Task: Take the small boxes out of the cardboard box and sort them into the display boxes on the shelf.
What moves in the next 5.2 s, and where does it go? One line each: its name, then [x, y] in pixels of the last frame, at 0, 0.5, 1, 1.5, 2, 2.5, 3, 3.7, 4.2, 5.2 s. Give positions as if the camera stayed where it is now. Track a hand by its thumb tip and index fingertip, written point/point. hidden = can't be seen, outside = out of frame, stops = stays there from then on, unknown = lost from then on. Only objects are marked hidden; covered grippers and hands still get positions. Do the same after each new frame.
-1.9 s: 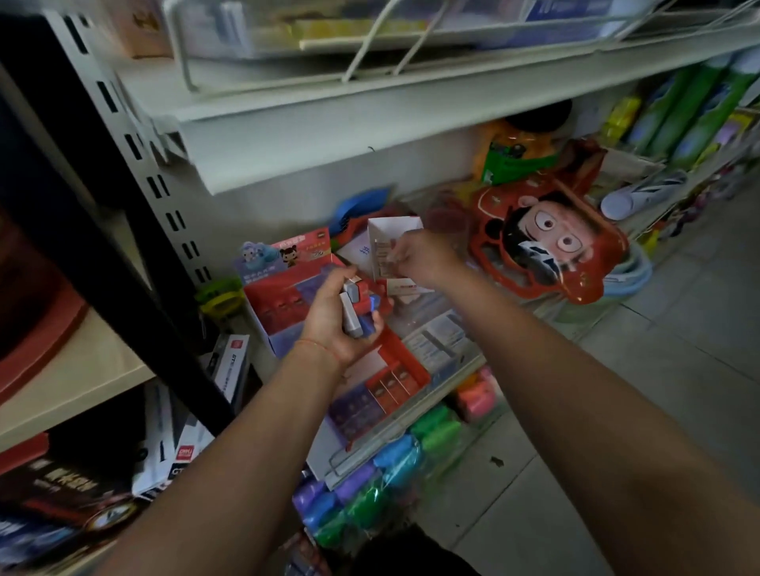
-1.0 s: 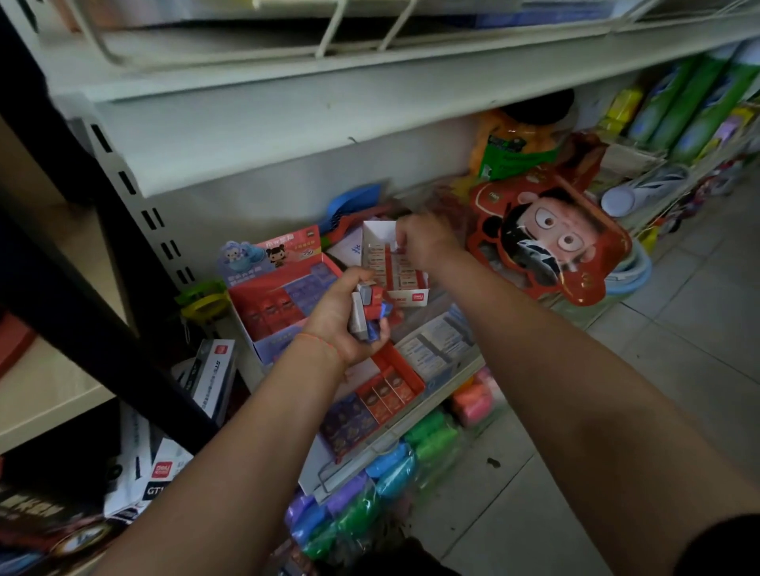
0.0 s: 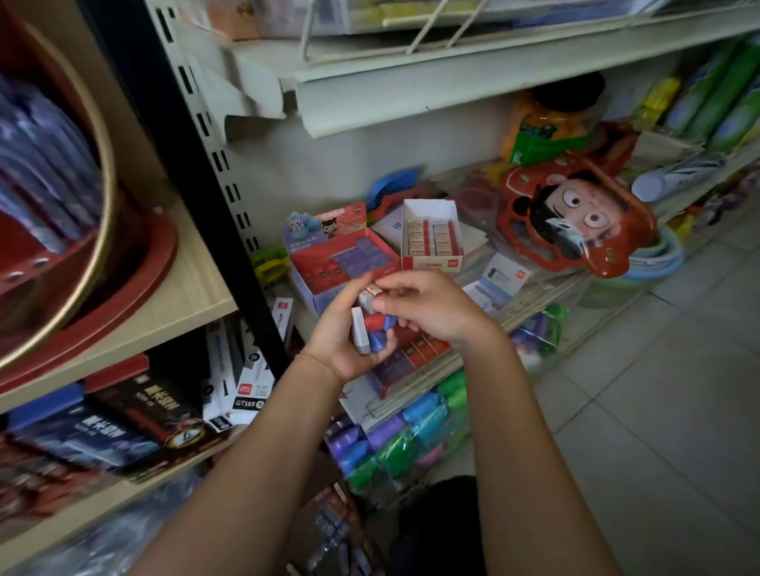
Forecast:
handful of small white, red and blue boxes: [370, 324] [364, 332] [373, 333] [374, 333] [377, 328] [366, 328] [369, 328] [349, 328] [339, 328] [349, 329]
small orange box: [373, 291] [424, 302] hidden hidden hidden hidden hidden hidden hidden hidden
small red box: hidden hidden hidden hidden [382, 326] [381, 312] [418, 291] [358, 242] hidden hidden
slim blue and orange box: hidden hidden hidden hidden hidden hidden [382, 309] [358, 310] [347, 310] [355, 308]
left hand: [379, 274]/[397, 288] [374, 289]/[379, 301] [384, 288]/[391, 299] [385, 289]/[393, 301] [375, 285]/[402, 293] [362, 286]/[391, 290] [366, 293]/[384, 291] [342, 294]/[352, 291] [330, 296]/[337, 299] [342, 301]/[359, 295]
right hand: [376, 301]/[369, 288] [426, 280]/[428, 287] [415, 335]/[408, 330] [431, 338]/[446, 298] [381, 340]/[383, 314] [384, 321]/[390, 307] [413, 271]/[394, 276] [361, 238]/[362, 224] [322, 285]/[313, 284] [398, 325]/[387, 325]

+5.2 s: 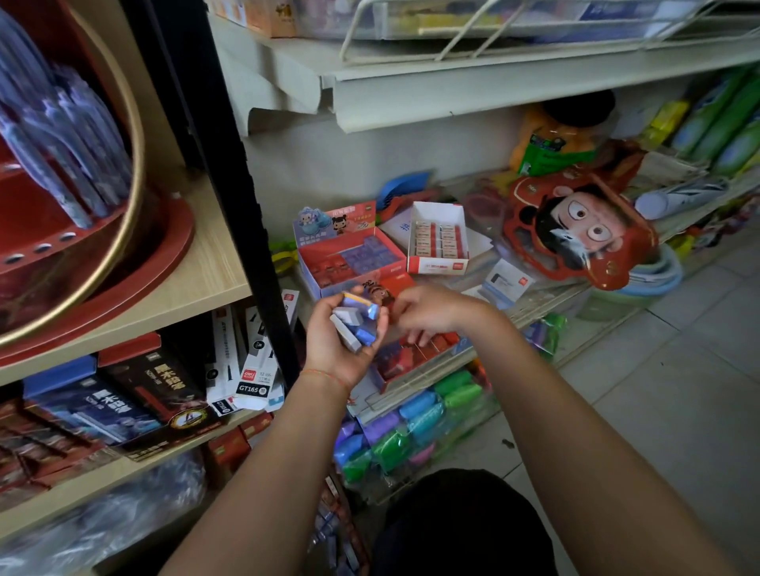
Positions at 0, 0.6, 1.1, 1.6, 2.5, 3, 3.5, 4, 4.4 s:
handful of small white, red and blue boxes: [354, 323] [350, 335] [352, 312] [348, 313] [343, 344] [344, 363] [346, 355] [357, 348] [361, 355]
slim blue and orange box: [361, 303] [358, 316] [359, 294] [355, 296] [391, 328] hidden hidden hidden hidden
small white box: hidden hidden hidden hidden [345, 333] [346, 347] [375, 303] [409, 311] [419, 301]
small blue box: hidden hidden hidden hidden hidden hidden hidden [359, 334] [386, 312]
left hand: [349, 295]/[366, 291] [346, 304]/[365, 305] [347, 286]/[363, 287] [346, 285]/[359, 288] [345, 312]/[354, 324] [341, 322]/[360, 338] [339, 302]/[379, 312] [364, 308]/[391, 315] [373, 306]/[396, 318]
right hand: [401, 322]/[391, 321] [388, 360]/[392, 364] [363, 245]/[359, 232] [349, 262]/[333, 266] [388, 315]/[396, 316] [380, 336]/[377, 343] [385, 298]/[380, 295] [380, 316]/[371, 307] [388, 301]/[390, 300]

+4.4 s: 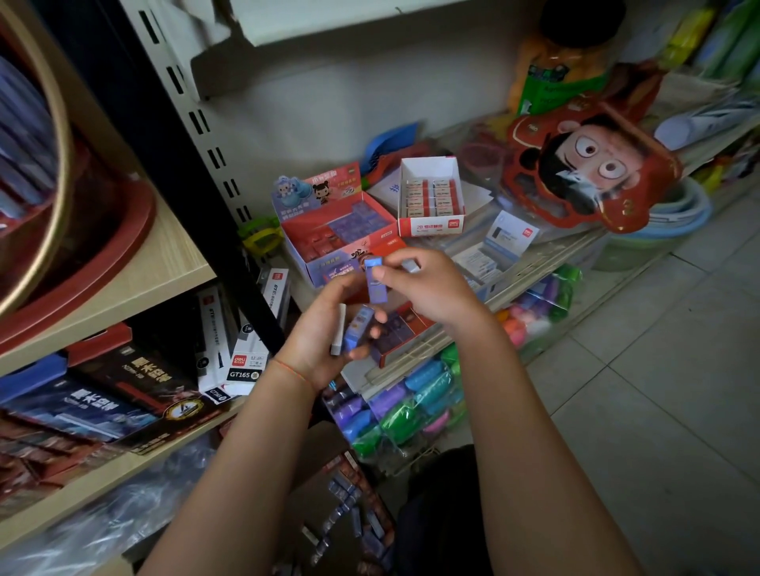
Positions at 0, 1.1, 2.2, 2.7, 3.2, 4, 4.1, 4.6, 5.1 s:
handful of small white, red and blue boxes: [351, 329] [339, 321] [336, 270] [338, 254] [338, 256] hidden hidden hidden hidden
small white box: [410, 265] [394, 268] hidden hidden hidden [412, 257] [419, 260] [508, 238] [489, 269]
small blue box: [375, 280] hidden [390, 257] [345, 191] [345, 205] hidden hidden hidden hidden
small grey-white box: hidden hidden hidden hidden hidden [366, 272] [375, 272] [436, 262] [446, 259]
left hand: [359, 275]/[386, 285] [334, 284]/[358, 289] [345, 275]/[337, 258] [350, 257]/[352, 256] [348, 260]/[355, 260] [363, 252]/[388, 247] [379, 273]/[401, 249] [444, 257]/[450, 231] [468, 273]/[469, 271]
right hand: [375, 268]/[378, 267] [359, 273]/[354, 279] [396, 237]/[400, 240] [347, 183]/[345, 176] [338, 212]/[338, 202] [395, 234]/[387, 239] [416, 250]/[402, 234] [510, 235]/[507, 219] [508, 252]/[509, 251]

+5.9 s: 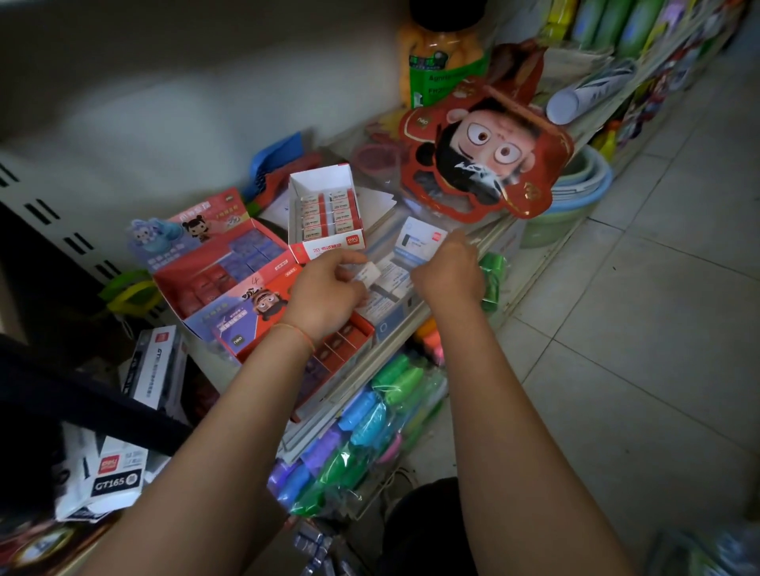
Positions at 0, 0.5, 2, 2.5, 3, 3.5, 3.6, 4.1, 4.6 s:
left hand: [358, 285]/[366, 258] [323, 294]/[335, 291] outside outside outside outside outside outside outside
right hand: [420, 268]/[449, 242] [379, 228]/[382, 246] outside outside [305, 550]/[324, 528] outside/[267, 540] outside/[264, 546] outside outside

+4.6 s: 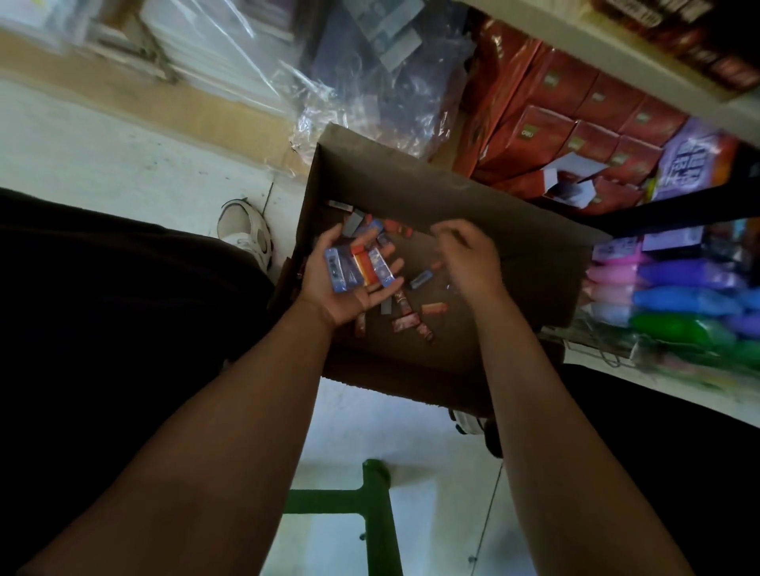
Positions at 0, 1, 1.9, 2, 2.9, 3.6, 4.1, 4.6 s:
handful of small blue and orange boxes: [359, 267] [357, 279] outside outside outside outside outside outside
left hand: [343, 228]/[381, 233] [344, 242]/[377, 250] outside unknown
right hand: [437, 232]/[429, 229] [393, 281]/[408, 262] unknown

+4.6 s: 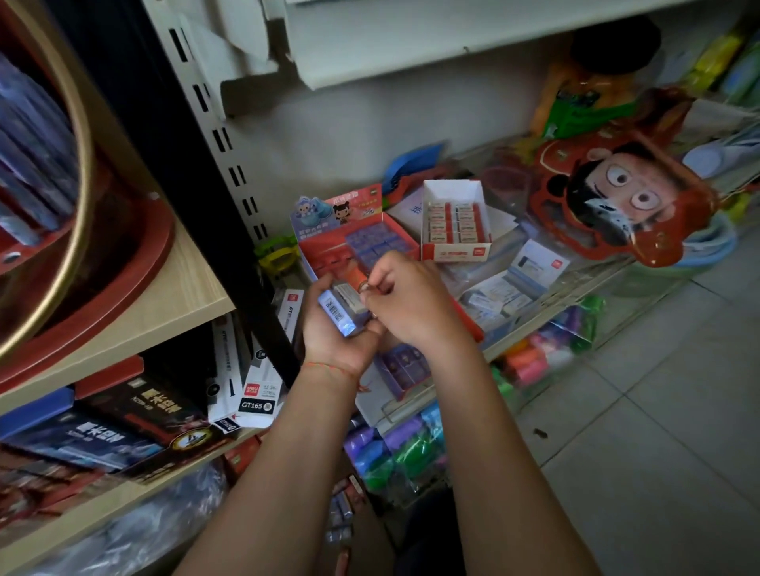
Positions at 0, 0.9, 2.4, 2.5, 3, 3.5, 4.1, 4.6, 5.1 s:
handful of small blue and orange boxes: [344, 308] [372, 323] [355, 332] [355, 332] [351, 328] [351, 324] [371, 324] stops
small white printed box: hidden [381, 318] [373, 323] [371, 322] [399, 304] [422, 283] [449, 257] hidden hidden
small red-orange box: hidden hidden hidden hidden [379, 310] [386, 308] [427, 272] [431, 344] hidden
left hand: [340, 273]/[360, 272] [362, 290]/[391, 281] [349, 300]/[380, 298] [350, 299]/[380, 296] [348, 288]/[390, 283] [348, 286]/[386, 281] [361, 292]/[388, 289] [370, 293]/[395, 295] [371, 294]/[395, 295]
right hand: [360, 289]/[369, 286] [429, 329]/[422, 311] [429, 345]/[419, 337] [426, 344]/[418, 337] [395, 325]/[381, 298] [389, 324]/[385, 298] [438, 267]/[428, 252] [429, 326]/[413, 323] [424, 339]/[414, 332]

